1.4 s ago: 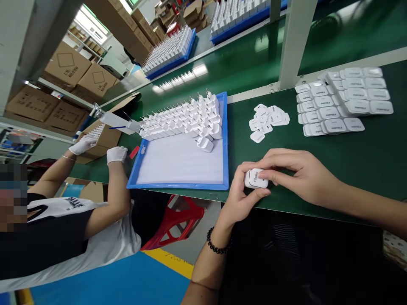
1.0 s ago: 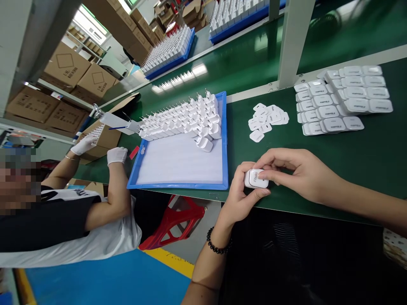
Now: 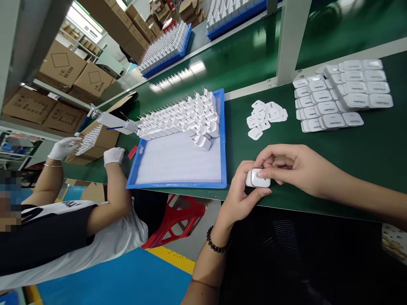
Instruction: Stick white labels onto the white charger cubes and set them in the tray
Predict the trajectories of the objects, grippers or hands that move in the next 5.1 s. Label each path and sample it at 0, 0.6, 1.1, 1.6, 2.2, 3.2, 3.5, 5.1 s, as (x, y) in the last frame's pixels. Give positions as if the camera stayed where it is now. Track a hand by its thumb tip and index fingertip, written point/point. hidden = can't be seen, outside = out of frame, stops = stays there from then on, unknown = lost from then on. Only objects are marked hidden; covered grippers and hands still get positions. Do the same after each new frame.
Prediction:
white charger cube: (253, 178) (254, 179) (252, 182) (243, 188) (247, 180) (241, 187) (242, 191) (184, 134)
white printed label: (261, 177) (261, 178) (255, 182) (244, 188) (249, 180) (242, 188) (242, 190) hidden
left hand: (273, 192)/(263, 170) (273, 192)/(264, 172) (270, 200)/(262, 176) (260, 193)/(254, 185) (251, 187)/(258, 175) (261, 187)/(251, 185) (259, 189)/(250, 191) (187, 141)/(191, 130)
right hand: (254, 174)/(256, 172) (251, 175)/(264, 174) (251, 167)/(264, 174) (255, 149)/(261, 164) (255, 152)/(261, 165) (264, 141)/(269, 152) (268, 139)/(271, 148) unknown

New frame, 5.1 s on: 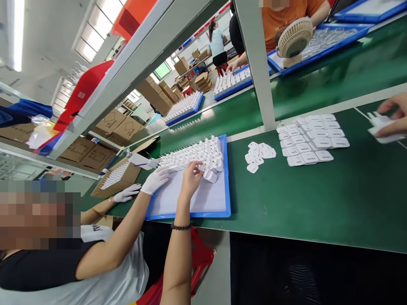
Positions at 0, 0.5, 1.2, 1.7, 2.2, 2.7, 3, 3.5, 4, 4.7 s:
white charger cube: hidden (275, 176) (270, 179) (278, 180) (278, 180) (268, 190) (262, 196) stops
white printed label: hidden hidden hidden hidden (280, 152) (277, 166) (267, 192) (268, 193) stops
left hand: (200, 174)/(203, 165) (217, 172)/(220, 165) (251, 175)/(249, 178) (245, 169)/(247, 172) (290, 189)/(282, 165) (276, 200)/(265, 183) (270, 207)/(260, 189) (270, 208)/(260, 188) (272, 210)/(262, 189) (273, 209)/(263, 190)

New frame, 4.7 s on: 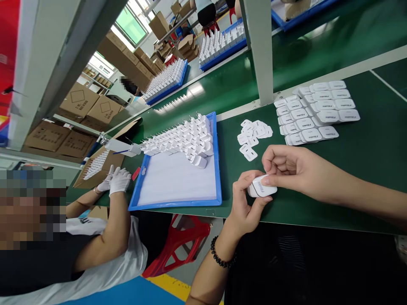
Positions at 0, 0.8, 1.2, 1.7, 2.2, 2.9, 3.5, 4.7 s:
white charger cube: (256, 188) (256, 187) (252, 196) (245, 202) (247, 190) (246, 197) (201, 170) hidden
white printed label: (265, 186) (261, 186) (254, 196) (247, 202) (248, 188) (247, 197) (202, 168) hidden
left hand: (268, 199)/(257, 180) (268, 201)/(258, 179) (268, 206)/(263, 189) (262, 203)/(256, 197) (252, 201)/(254, 181) (241, 190)/(254, 190) (216, 183)/(194, 164) (225, 175)/(228, 158)
right hand: (259, 184)/(271, 176) (259, 180)/(273, 173) (265, 146)/(278, 155) (260, 154)/(272, 161) (256, 153)/(271, 160) (255, 153)/(271, 160) (261, 147)/(274, 152) outside

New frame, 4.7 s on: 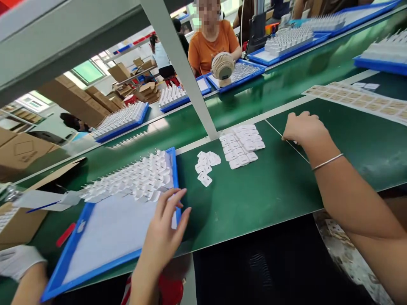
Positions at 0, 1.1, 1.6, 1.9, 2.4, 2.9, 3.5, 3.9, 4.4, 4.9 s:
white charger cube: (294, 137) (206, 201) (204, 200) (205, 202) (211, 209) stops
white printed label: hidden (205, 182) (206, 184) (213, 184) (214, 189) (212, 204) (211, 204) (211, 204) stops
left hand: (183, 208)/(184, 191) (212, 201)/(205, 194) (209, 201)/(204, 194) (210, 202)/(204, 194) (217, 210)/(213, 200) (217, 212)/(217, 198) (214, 212)/(215, 200) (215, 212)/(213, 198) (217, 212)/(215, 200) (218, 213)/(216, 200)
right hand: (283, 135)/(288, 124) (210, 184)/(207, 180) (206, 189)/(204, 186) (204, 185)/(211, 184) (204, 188)/(214, 191) (210, 201)/(206, 205) (209, 202)/(207, 208) (210, 203)/(204, 209) (211, 202)/(211, 201) (210, 204)/(213, 203)

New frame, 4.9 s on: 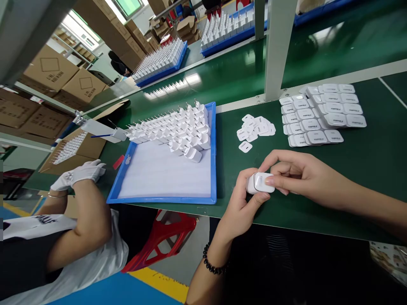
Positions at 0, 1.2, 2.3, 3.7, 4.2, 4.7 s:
white charger cube: (255, 184) (260, 187) (249, 197) (255, 198) (181, 174) (166, 152)
white printed label: (264, 182) (270, 186) (251, 197) (257, 199) hidden hidden
left hand: (266, 192)/(262, 175) (274, 196)/(269, 179) (269, 205)/(258, 191) (264, 196)/(254, 194) (192, 177)/(185, 169) (169, 155)/(167, 149)
right hand: (261, 179)/(262, 178) (267, 187)/(271, 177) (268, 148)/(265, 158) (257, 175)/(254, 190) (333, 93)/(332, 96) (315, 105)/(314, 108)

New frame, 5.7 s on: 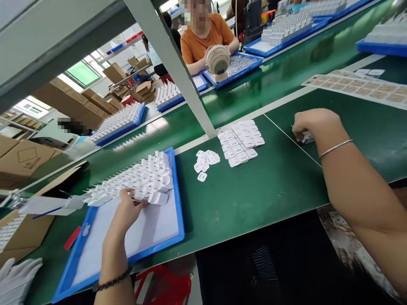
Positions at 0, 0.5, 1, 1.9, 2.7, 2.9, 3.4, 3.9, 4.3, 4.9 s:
white charger cube: (307, 136) (218, 190) (209, 210) (203, 220) (197, 216) (198, 217) (200, 216) stops
white printed label: (202, 176) (202, 176) (202, 176) (207, 180) (198, 208) (197, 214) (197, 216) (198, 215) (199, 215) (201, 215)
left hand: (146, 202)/(134, 192) (220, 216)/(205, 194) (212, 214)/(203, 208) (219, 216)/(202, 214) (209, 222)/(197, 206) (210, 222)/(199, 206) (212, 221)/(201, 206) (212, 220)/(202, 206) (213, 220)/(202, 206) (215, 221)/(205, 206)
right hand: (295, 142)/(297, 126) (212, 199)/(198, 174) (206, 186)/(198, 180) (211, 184)/(207, 178) (198, 209)/(205, 202) (200, 213)/(202, 209) (201, 217)/(201, 213) (201, 215)/(201, 212) (204, 215)/(203, 208) (206, 214)/(205, 209)

